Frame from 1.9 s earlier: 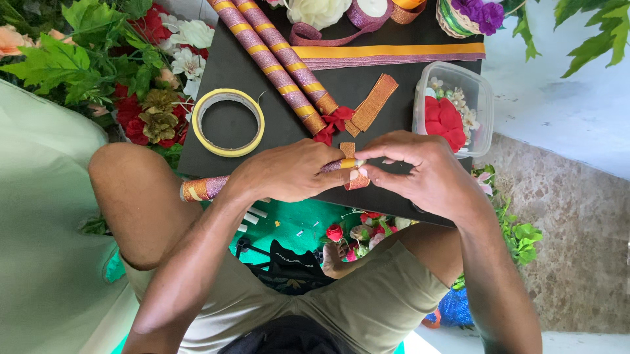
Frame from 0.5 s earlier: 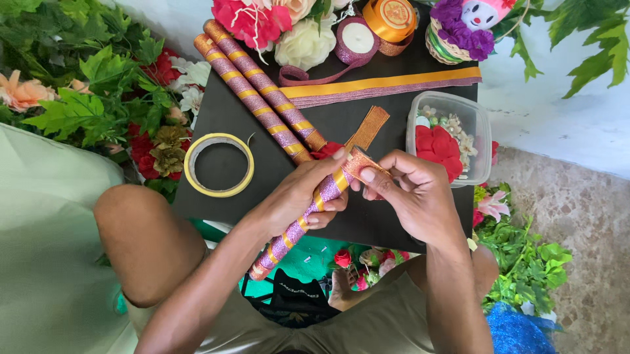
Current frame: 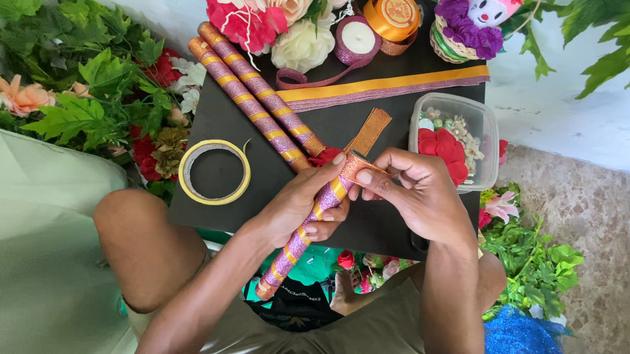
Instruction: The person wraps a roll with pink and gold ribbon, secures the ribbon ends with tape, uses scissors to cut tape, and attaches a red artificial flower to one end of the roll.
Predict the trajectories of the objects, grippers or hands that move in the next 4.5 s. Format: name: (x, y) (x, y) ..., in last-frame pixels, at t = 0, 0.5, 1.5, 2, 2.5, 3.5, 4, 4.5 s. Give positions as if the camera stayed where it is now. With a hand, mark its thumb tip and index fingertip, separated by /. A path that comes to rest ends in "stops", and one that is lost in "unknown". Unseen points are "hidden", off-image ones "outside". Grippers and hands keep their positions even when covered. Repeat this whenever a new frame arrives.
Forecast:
pink and gold ribbon-wrapped roll: (309, 225) (314, 229) (320, 225) (322, 227) (321, 230) (320, 225) (321, 229) (323, 232)
left hand: (345, 154)/(346, 194) (344, 160)/(353, 205) (354, 164)/(355, 207) (348, 164)/(351, 213) (349, 162)/(349, 213) (354, 158)/(353, 206) (352, 157)/(351, 210) (350, 157)/(352, 214)
right hand: (352, 178)/(359, 191) (358, 183)/(361, 190) (370, 177)/(374, 180) (371, 179)/(375, 188) (370, 179)/(373, 186) (368, 179)/(374, 189) (368, 177)/(373, 190) (367, 182)/(359, 175)

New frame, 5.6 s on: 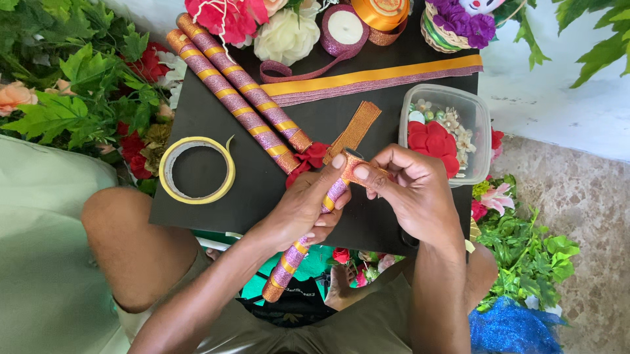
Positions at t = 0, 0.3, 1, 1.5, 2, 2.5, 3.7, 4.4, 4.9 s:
right hand: (357, 170)/(365, 180) (356, 171)/(364, 181) (356, 174)/(355, 166) (360, 173)/(365, 182) (358, 172)/(364, 184) (352, 174)/(351, 164) (356, 171)/(361, 181) (351, 175)/(345, 165) (347, 173)/(346, 172)

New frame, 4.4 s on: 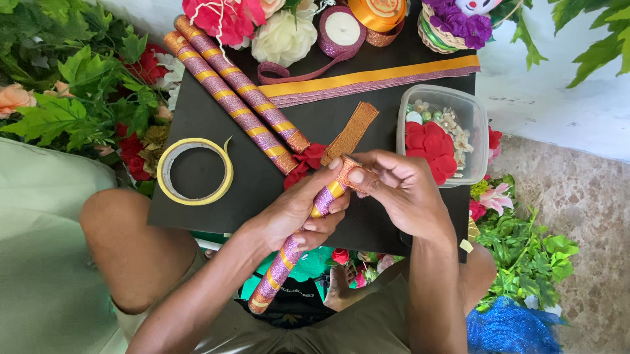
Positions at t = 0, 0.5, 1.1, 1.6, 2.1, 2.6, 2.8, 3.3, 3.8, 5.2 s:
left hand: (335, 157)/(332, 208) (344, 162)/(346, 205) (335, 154)/(341, 201) (336, 154)/(339, 205) (342, 162)/(345, 205) (333, 152)/(338, 200) (334, 154)/(338, 202) (332, 153)/(336, 204) (343, 160)/(348, 209) (334, 154)/(336, 204)
right hand: (348, 175)/(342, 166) (344, 173)/(344, 173) (353, 171)/(360, 184) (350, 175)/(345, 155) (347, 174)/(345, 176) (353, 171)/(360, 186) (353, 169)/(358, 186) (351, 174)/(354, 182) (341, 179)/(337, 175) (351, 172)/(356, 187)

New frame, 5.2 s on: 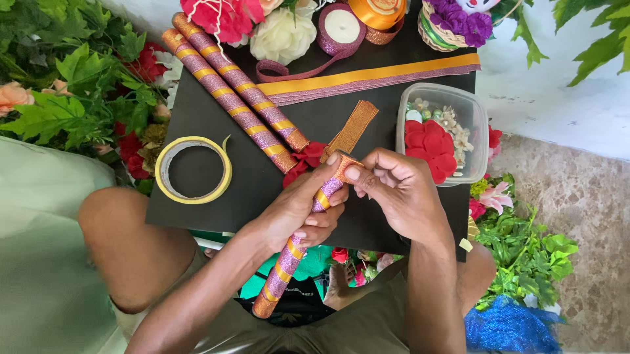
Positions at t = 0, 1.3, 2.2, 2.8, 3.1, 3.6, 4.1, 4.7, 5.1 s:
pink and gold ribbon-wrapped roll: (305, 234) (304, 239) (272, 249) (223, 221) (235, 219) (254, 224) (288, 236) (288, 237) (291, 242)
short orange glitter ribbon strip: (346, 168) (354, 174) (328, 184) (251, 141) (266, 142) (292, 152) (335, 171) (337, 174) (338, 181)
small piece of tape: hidden hidden (243, 261) (243, 261) (243, 261) (277, 244) (327, 194) (326, 197) (333, 209)
left hand: (333, 152)/(335, 202) (341, 161)/(356, 207) (317, 192)/(330, 211) (246, 140)/(258, 177) (256, 144)/(278, 173) (282, 154)/(303, 179) (332, 180)/(345, 190) (335, 181)/(351, 192) (344, 194)/(344, 212)
right hand: (350, 171)/(355, 185) (349, 178)/(345, 169) (333, 182)/(335, 181) (282, 239)/(283, 240) (279, 238)/(282, 239) (308, 232)/(309, 230) (347, 183)/(351, 184) (344, 180)/(348, 185) (349, 186)/(352, 192)

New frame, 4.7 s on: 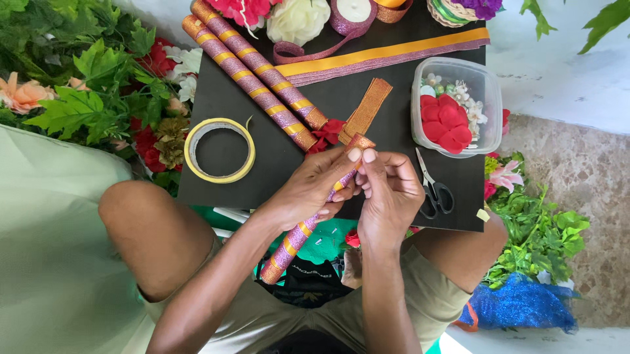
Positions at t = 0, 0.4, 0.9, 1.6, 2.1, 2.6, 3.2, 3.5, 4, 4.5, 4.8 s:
pink and gold ribbon-wrapped roll: (316, 208) (320, 213) (317, 224) (339, 222) (364, 223) (367, 228) (362, 232) (365, 230) (364, 236) stops
short orange glitter ribbon strip: (360, 146) (362, 152) (371, 163) (381, 157) (400, 171) (404, 181) hidden hidden hidden hidden hidden
small piece of tape: (362, 154) (371, 164) (375, 175) hidden hidden hidden hidden hidden hidden hidden hidden
red artificial flower: (445, 122) (445, 122) (445, 122) (445, 122) (439, 122) (461, 121) (412, 189) (419, 192) (405, 202) stops
left hand: (361, 151)/(374, 163) (370, 162)/(369, 183) (365, 168)/(376, 193) (369, 148)/(383, 183) (391, 166)/(399, 194) (399, 175)/(402, 210) (386, 176)/(395, 221) (393, 177)/(396, 220) (396, 192)/(392, 226) stops
right hand: (366, 153)/(369, 158) (371, 158)/(374, 165) (376, 172)/(374, 158) (450, 142)/(459, 137) (447, 120)/(453, 111) (490, 115)/(494, 108) (426, 214)/(432, 216) (425, 217)/(431, 219) (497, 128)/(496, 126) (481, 120)/(484, 115) (504, 111)/(504, 109)

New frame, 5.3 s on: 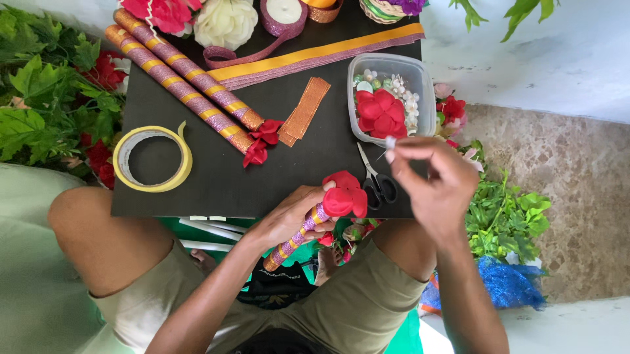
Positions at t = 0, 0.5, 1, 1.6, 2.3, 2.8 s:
pink and gold ribbon-wrapped roll: (304, 229) (304, 230) (303, 232) (303, 231) (304, 244) (296, 252)
red artificial flower: (345, 195) (344, 196) (341, 198) (343, 192) (358, 194) (354, 205)
white bead-headed pin: (389, 144) (363, 175) (351, 184) (348, 184) hidden hidden
left hand: (332, 184)/(333, 221) (331, 185)/(334, 221) (333, 185)/(335, 222) (330, 186)/(337, 216) (347, 207)/(363, 197) (344, 219)/(358, 205)
right hand: (389, 152)/(394, 150) (363, 184)/(367, 185) (355, 193)/(355, 191) (345, 218)/(352, 187) (362, 209)/(359, 203) (357, 225)/(354, 219)

